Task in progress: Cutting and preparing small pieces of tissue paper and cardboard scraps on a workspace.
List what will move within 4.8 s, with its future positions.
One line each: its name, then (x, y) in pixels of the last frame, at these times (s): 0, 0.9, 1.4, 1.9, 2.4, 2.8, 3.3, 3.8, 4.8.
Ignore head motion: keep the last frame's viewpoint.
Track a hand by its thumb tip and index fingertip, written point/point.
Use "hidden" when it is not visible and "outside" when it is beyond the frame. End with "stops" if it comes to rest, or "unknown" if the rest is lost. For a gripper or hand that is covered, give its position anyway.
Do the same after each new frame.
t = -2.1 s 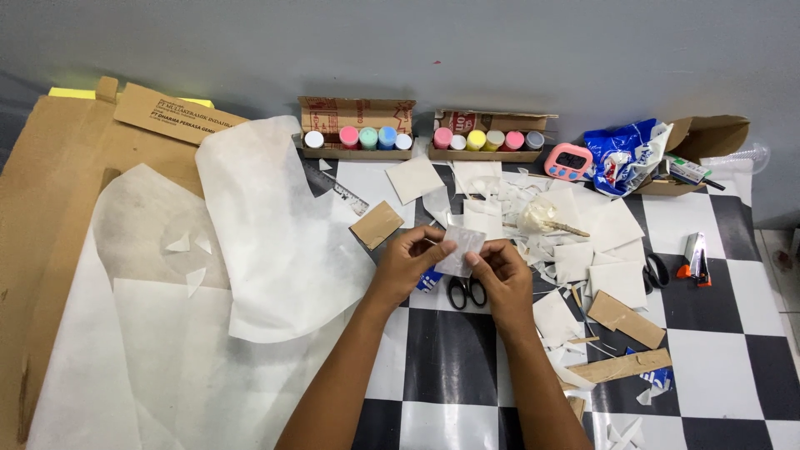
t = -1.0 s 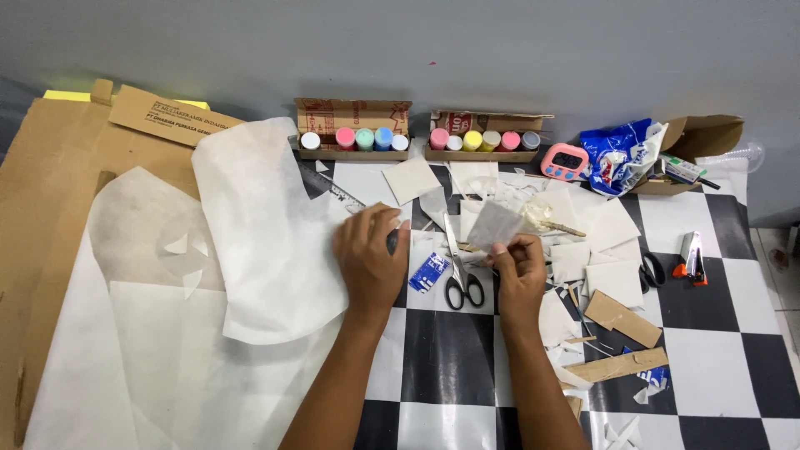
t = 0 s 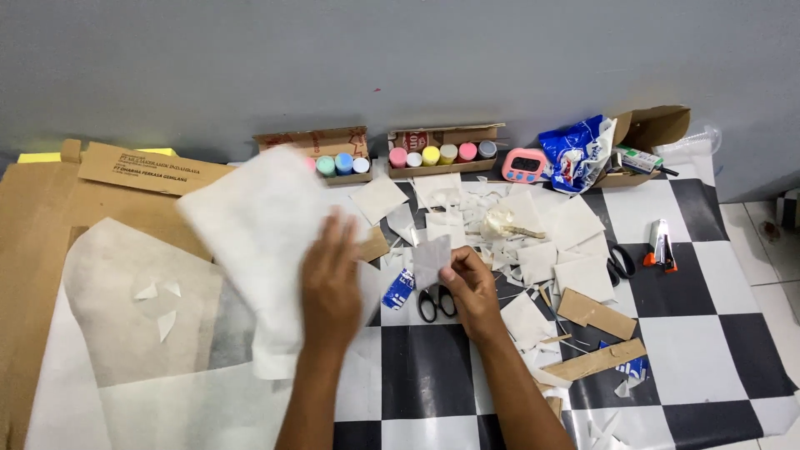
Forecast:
small tissue-covered square card: (431, 260) (500, 277) (454, 283) (465, 275) (483, 299) (428, 335) (478, 312) (505, 316) (408, 292)
white tissue paper sheet: (278, 244) (417, 283) (398, 291) (415, 290) (398, 301) (342, 366) (353, 370) (398, 361) (415, 370)
left hand: (353, 253)/(356, 221) (346, 222)/(334, 207) (272, 150)/(286, 148) (382, 272)/(353, 247) (333, 332)/(326, 315) (295, 403)/(248, 374) (389, 299)/(371, 260) (354, 278)/(342, 281) (382, 289)/(374, 288)
right hand: (444, 266)/(447, 269) (498, 274)/(498, 273) (468, 285)/(476, 281) (479, 287)/(481, 288) (501, 312)/(506, 308) (445, 339)/(451, 345) (495, 321)/(497, 323) (519, 332)/(517, 331) (424, 298)/(430, 302)

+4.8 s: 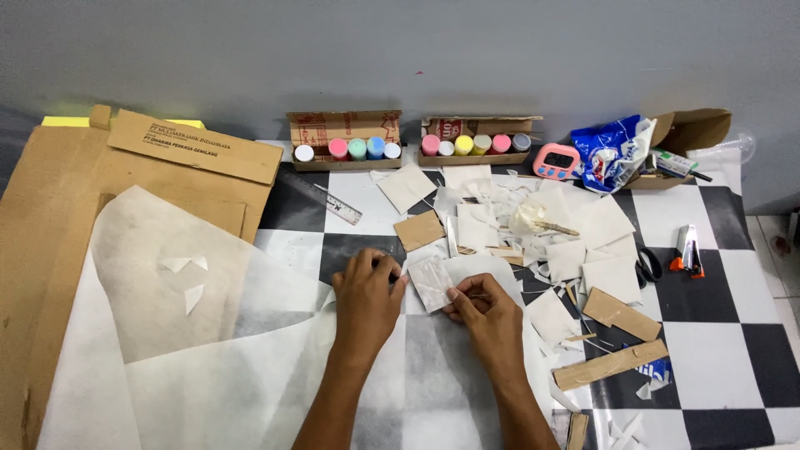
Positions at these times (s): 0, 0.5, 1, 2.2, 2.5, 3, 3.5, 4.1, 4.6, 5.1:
small tissue-covered square card: (432, 284) (417, 279) (446, 280) (563, 276) (581, 305) (547, 325) (476, 398) stops
white tissue paper sheet: (440, 363) (430, 350) (425, 350) (480, 333) (496, 360) (463, 357) (437, 358) (430, 376) stops
black-handled scissors: (451, 235) (451, 235) (451, 235) (451, 235) (451, 235) (451, 235) (451, 235) (451, 235) (432, 267) (436, 243)
left hand: (405, 280)/(397, 278) (408, 276)/(414, 248) (405, 279)/(410, 249) (360, 246)/(358, 232) (376, 248)/(362, 243) (401, 271)/(388, 260) (394, 272)/(379, 222) (395, 284)/(402, 238) (387, 289)/(397, 241) (395, 294)/(400, 242)
right hand: (449, 291)/(455, 295) (435, 290)/(440, 291) (471, 296)/(471, 276) (592, 276)/(595, 274) (612, 308)/(613, 304) (574, 334)/(576, 332) (501, 331)/(509, 310) (475, 296)/(478, 290) (457, 296)/(467, 280) (461, 266)/(466, 246)

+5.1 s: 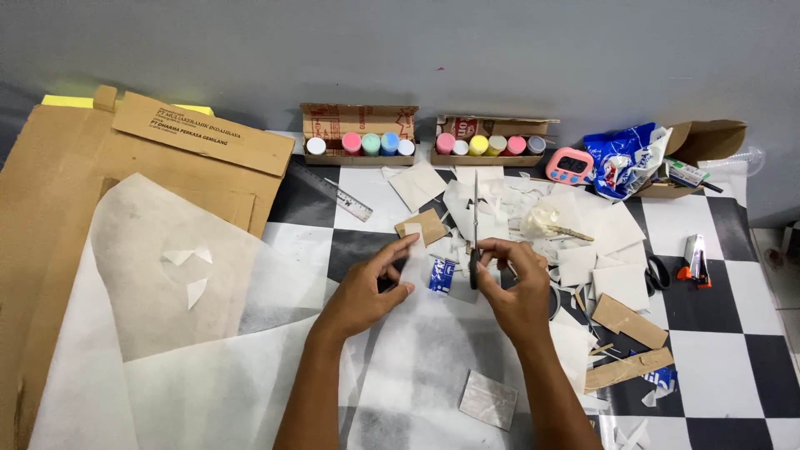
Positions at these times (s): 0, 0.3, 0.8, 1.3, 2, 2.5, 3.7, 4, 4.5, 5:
white tissue paper sheet: (440, 375) (440, 374) (461, 374) (464, 372) (464, 371) (464, 371) (467, 371) (462, 366) stops
black-handled scissors: (475, 240) (463, 247) (487, 281) (481, 274) (478, 279) (477, 260) (453, 284) (466, 268) (475, 281) (455, 285)
left hand: (407, 292)/(413, 239) (405, 285)/(410, 241) (406, 270)/(416, 237) (411, 284)/(433, 263) (414, 278)/(413, 243) (409, 289)/(410, 258) (416, 289)/(403, 228) (416, 291)/(412, 240) stops
right hand: (474, 266)/(480, 246) (467, 286)/(471, 251) (491, 320)/(488, 290) (486, 303)/(476, 280) (487, 314)/(477, 288) (485, 290)/(479, 266) (466, 316)/(458, 291) (477, 299)/(468, 276) (491, 319)/(481, 282) (470, 325)/(463, 288)

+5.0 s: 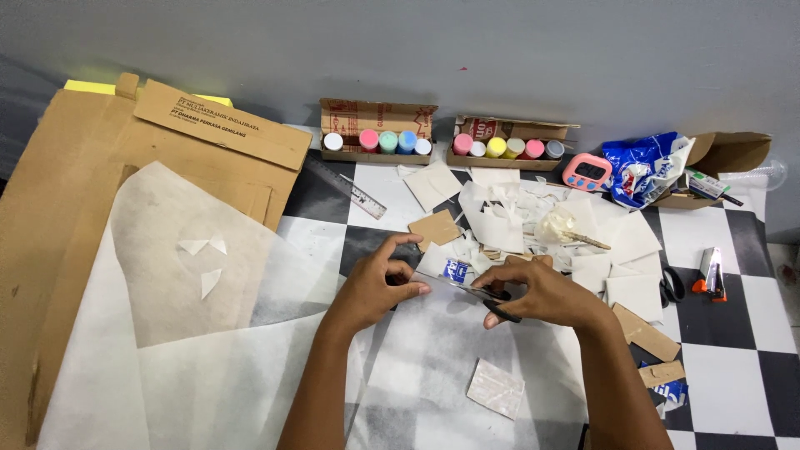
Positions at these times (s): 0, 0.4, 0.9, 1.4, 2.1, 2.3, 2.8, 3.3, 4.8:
small tissue-covered square card: (496, 389) (496, 389) (496, 389) (496, 389) (496, 389) (496, 389) (509, 385) (515, 388) (519, 244)
white tissue paper sheet: (469, 369) (468, 368) (469, 369) (467, 367) (464, 366) (465, 368) (466, 367) (463, 370) (436, 324)
black-handled scissors: (470, 290) (465, 285) (469, 285) (467, 278) (517, 260) (528, 260) (548, 277) stops
left hand: (424, 292)/(422, 241) (423, 292)/(421, 239) (423, 291)/(421, 240) (421, 291)/(419, 241) (413, 288)/(423, 256) (415, 290)/(423, 257) (421, 284)/(427, 255) (427, 278)/(421, 285) (306, 232)/(386, 234)
right hand: (480, 329)/(474, 292) (475, 328)/(471, 291) (477, 324)/(469, 292) (476, 313)/(471, 280) (513, 286)/(517, 262) (515, 288)/(518, 272) (485, 386)/(504, 373) (502, 386)/(506, 373) (491, 233)/(498, 224)

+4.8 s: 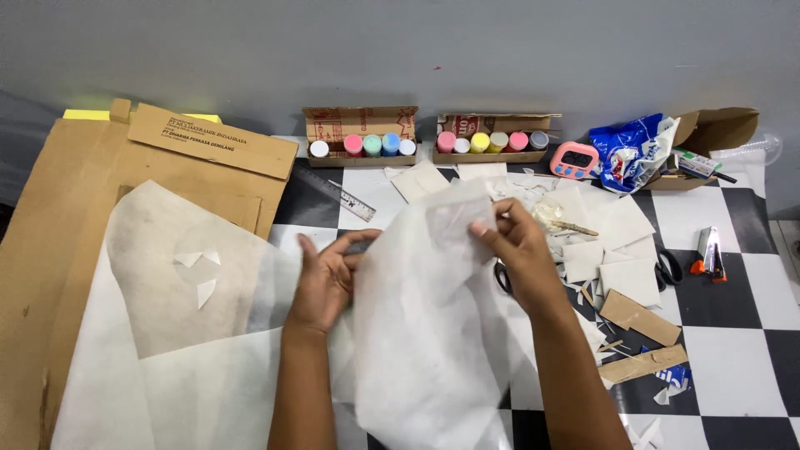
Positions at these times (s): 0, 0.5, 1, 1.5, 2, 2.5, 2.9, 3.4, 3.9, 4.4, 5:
small tissue-covered square card: (458, 225) (518, 206) (471, 291) (490, 321) (486, 334) (481, 321) (476, 312) (459, 316) (458, 314) (465, 315) (467, 314)
white tissue paper sheet: (428, 319) (409, 252) (372, 264) (417, 267) (428, 251) (448, 255) (428, 254) (424, 257) (422, 255) (427, 253) (423, 248)
left hand: (295, 237)/(377, 235) (294, 224)/(372, 204) (324, 227)/(361, 200) (356, 229)/(360, 196) (347, 240)/(351, 214) (369, 211)/(361, 204) (468, 385)/(468, 399) (441, 313)/(457, 299) (443, 313)/(450, 299) (427, 311)/(435, 303) (437, 321)/(423, 318)
right hand: (476, 226)/(483, 217) (527, 233)/(524, 221) (464, 303)/(476, 290) (478, 334)/(497, 317) (470, 344)/(492, 308) (468, 333)/(478, 318) (473, 318)/(469, 306) (452, 317)/(444, 312) (463, 306)/(459, 299) (471, 307)/(467, 296) (467, 313)/(491, 300)

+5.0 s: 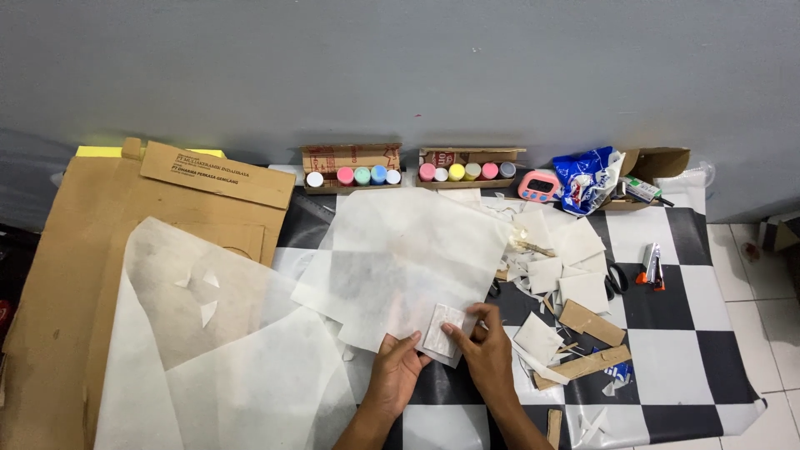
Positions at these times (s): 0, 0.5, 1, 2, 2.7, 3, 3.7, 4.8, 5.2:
small tissue-covered square card: (444, 330) (445, 331) (434, 339) (435, 338) (441, 340) (436, 343) (434, 343) (439, 348) (438, 350)
left hand: (419, 333)/(407, 330) (416, 330)/(405, 333) (415, 338)/(432, 332) (429, 341)/(424, 332) (434, 342)/(438, 331) (435, 344)/(437, 323) (433, 344)/(432, 333) (438, 348)/(445, 340) (438, 344)/(441, 326)
right hand: (444, 326)/(465, 314) (448, 323)/(460, 315) (431, 331)/(422, 321) (439, 332)/(423, 316) (457, 342)/(456, 324) (453, 344)/(452, 328) (469, 330)/(469, 336) (457, 344)/(456, 334) (454, 348)/(455, 334)

